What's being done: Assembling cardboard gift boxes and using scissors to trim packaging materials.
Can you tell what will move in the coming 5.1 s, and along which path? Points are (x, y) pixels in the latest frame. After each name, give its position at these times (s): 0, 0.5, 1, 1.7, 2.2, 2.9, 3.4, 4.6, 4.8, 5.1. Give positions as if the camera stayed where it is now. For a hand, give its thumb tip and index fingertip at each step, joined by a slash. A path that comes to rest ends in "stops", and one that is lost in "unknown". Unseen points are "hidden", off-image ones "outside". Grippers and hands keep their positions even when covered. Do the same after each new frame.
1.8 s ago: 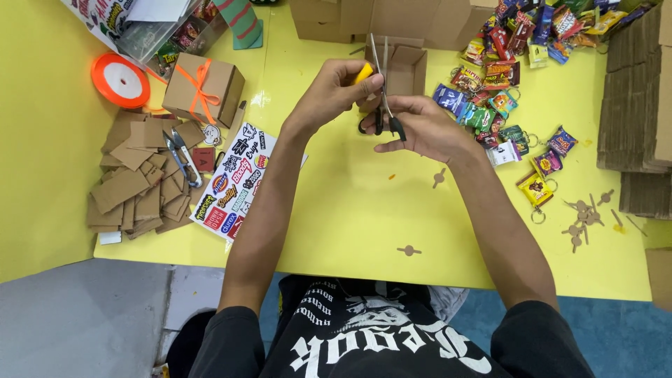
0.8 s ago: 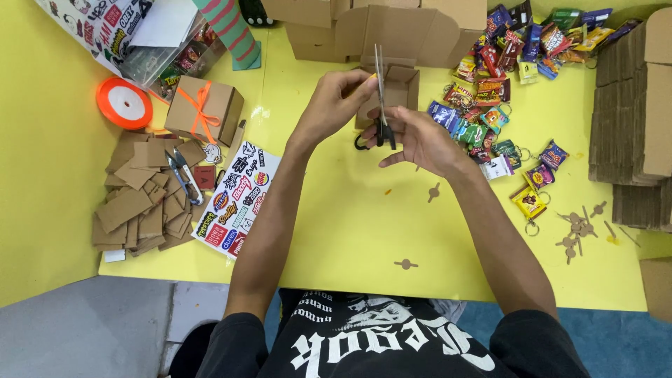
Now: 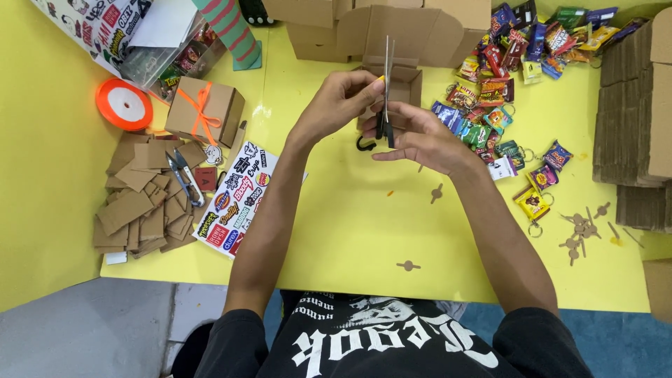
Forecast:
black-handled scissors: (385, 105) (389, 107) (391, 109) (397, 109) (385, 111) (388, 114) (388, 115) (386, 124) stops
yellow strip: (381, 80) (376, 81) (361, 97) (358, 93) (376, 85) (378, 92) (380, 95) (379, 106) stops
left hand: (385, 82)/(377, 107) (375, 79)/(380, 100) (367, 74)/(364, 83) (365, 68)/(362, 78) (374, 77)/(367, 105) (374, 86)/(369, 107) (376, 90)/(368, 108) (369, 101)/(366, 119) stops
right hand: (392, 140)/(371, 109) (382, 141)/(375, 118) (385, 144)/(376, 123) (380, 149)/(384, 121) (382, 146)/(368, 126) (384, 146)/(374, 133) (382, 147)/(381, 141) (384, 152)/(384, 148) (387, 152)/(385, 145) (382, 154)/(379, 146)

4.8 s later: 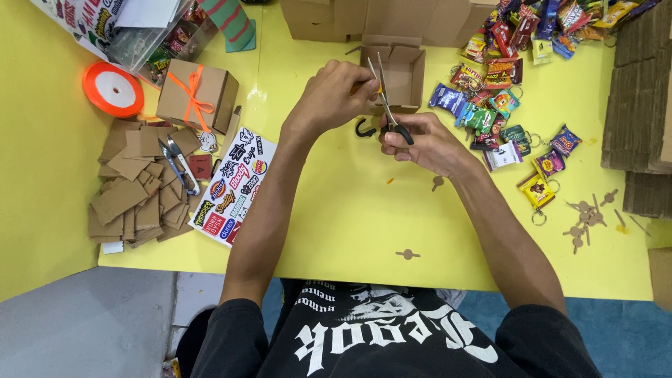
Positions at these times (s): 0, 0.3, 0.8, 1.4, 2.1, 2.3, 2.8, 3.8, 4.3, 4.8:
left hand: (368, 85)/(363, 104) (366, 85)/(360, 106) (370, 87)/(362, 110) (369, 80)/(364, 99) (366, 77)/(363, 97) (367, 78)/(350, 98) (365, 82)/(342, 90) (366, 84)/(356, 103) (371, 78)/(362, 97) (374, 76)/(370, 95)
right hand: (387, 139)/(385, 131) (382, 141)/(379, 132) (383, 133)/(377, 124) (384, 133)/(377, 127) (382, 129)/(375, 124) (381, 130)/(374, 125) (382, 131)/(377, 125) (382, 125)/(368, 130) (383, 127)/(379, 127) (382, 124)/(383, 131)

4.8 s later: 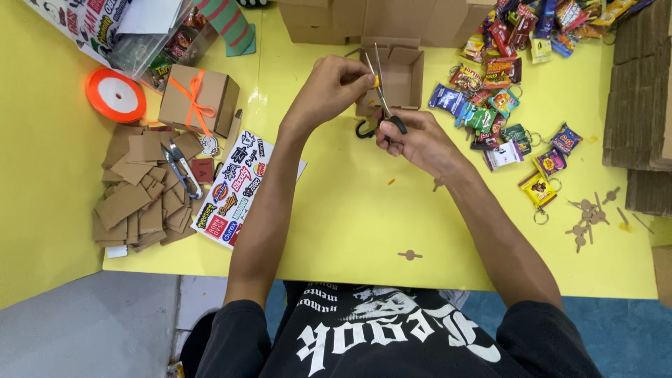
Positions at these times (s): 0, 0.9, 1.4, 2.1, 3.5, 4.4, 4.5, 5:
left hand: (373, 77)/(370, 96) (368, 86)/(345, 102) (364, 73)/(361, 94) (369, 78)/(365, 100) (373, 85)/(360, 108) (371, 77)/(364, 99) stops
right hand: (381, 125)/(383, 132) (374, 129)/(372, 128) (380, 127)/(369, 125) (383, 119)/(381, 129) (382, 124)/(382, 128) (382, 125)/(376, 125) stops

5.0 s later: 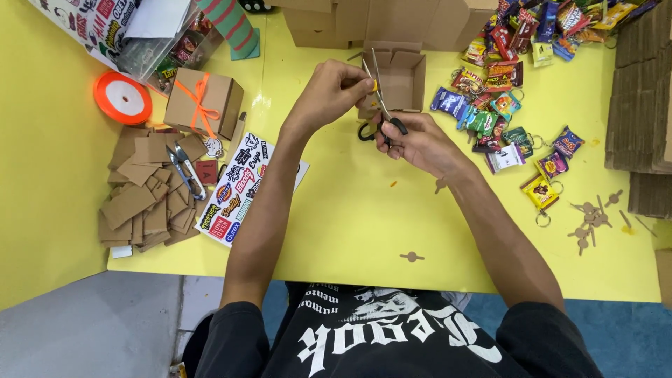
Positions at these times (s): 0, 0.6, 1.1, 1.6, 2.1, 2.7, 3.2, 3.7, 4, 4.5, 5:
yellow strip: (375, 86) (375, 93) (374, 89) (373, 84) (375, 90) (376, 96) (376, 101) (372, 85) (375, 91) stops

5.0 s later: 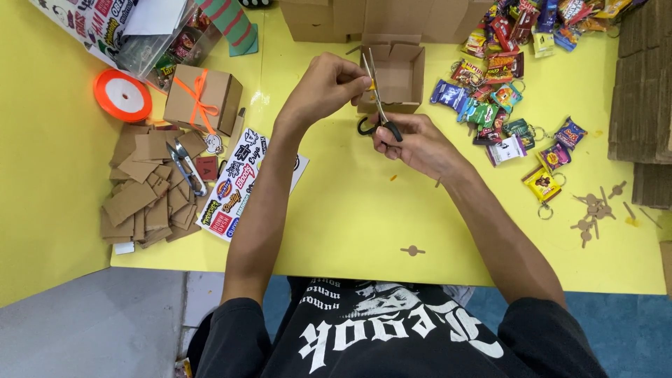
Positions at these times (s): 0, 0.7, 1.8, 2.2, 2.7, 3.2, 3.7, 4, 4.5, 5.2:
black-handled scissors: (378, 105) (371, 112) (299, 120) stops
yellow strip: (372, 84) (354, 74) (274, 118) stops
open small cardboard box: (394, 73) (394, 73) (394, 73) (390, 74) (390, 67) (397, 56) (398, 48) (403, 37) (406, 81) (388, 64)
left hand: (368, 80)/(360, 103) (352, 71)/(352, 85) (333, 63)/(341, 62) (357, 60)/(370, 30) (378, 47)/(367, 47) (374, 47)/(371, 47) (377, 53)/(372, 56) (375, 52)/(354, 1) (390, 81)/(382, 61) (353, 38)/(357, 28)
right hand: (378, 131)/(369, 124) (366, 141)/(363, 133) (345, 112)/(340, 117) (422, 62)/(433, 45) (426, 58)/(423, 39) (417, 43)/(442, 41) (421, 51)/(445, 36) (442, 52)/(451, 27) (445, 62)/(440, 33) (418, 52)/(416, 56)

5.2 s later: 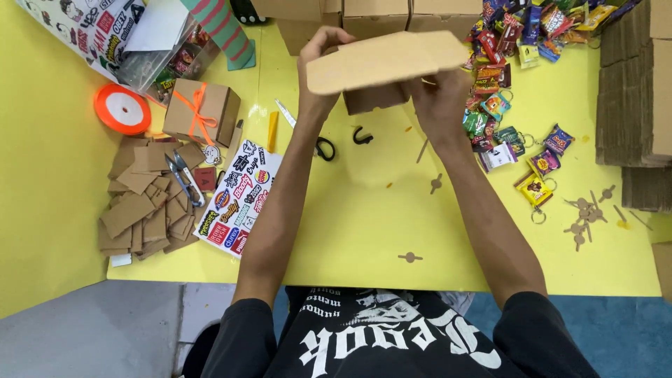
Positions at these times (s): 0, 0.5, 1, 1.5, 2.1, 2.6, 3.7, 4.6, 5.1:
open small cardboard box: (380, 76) (397, 60) (404, 60) (409, 55) (396, 66) (391, 75) (380, 81) stops
curved black plastic handle piece: (361, 136) (361, 136) (361, 136) (365, 141) (328, 161) stops
small yellow clippings: (376, 109) (376, 109) (367, 105) (373, 115) (381, 130) (380, 129) (373, 125) stops
left hand: (346, 52)/(350, 43) (355, 41)/(358, 34) (343, 97)/(351, 103) (399, 112)/(406, 90) (370, 140)/(362, 150) (364, 139)/(356, 128) (357, 75)/(342, 56) (353, 67)/(346, 69) (380, 47)/(384, 41)
right hand: (408, 64)/(406, 68) (432, 52)/(435, 33) (428, 55)/(429, 48) (437, 46)/(434, 44) (426, 60)/(420, 50) (419, 68)/(413, 63) (413, 60)/(415, 52) (374, 126)/(381, 129) (381, 44)/(375, 57)

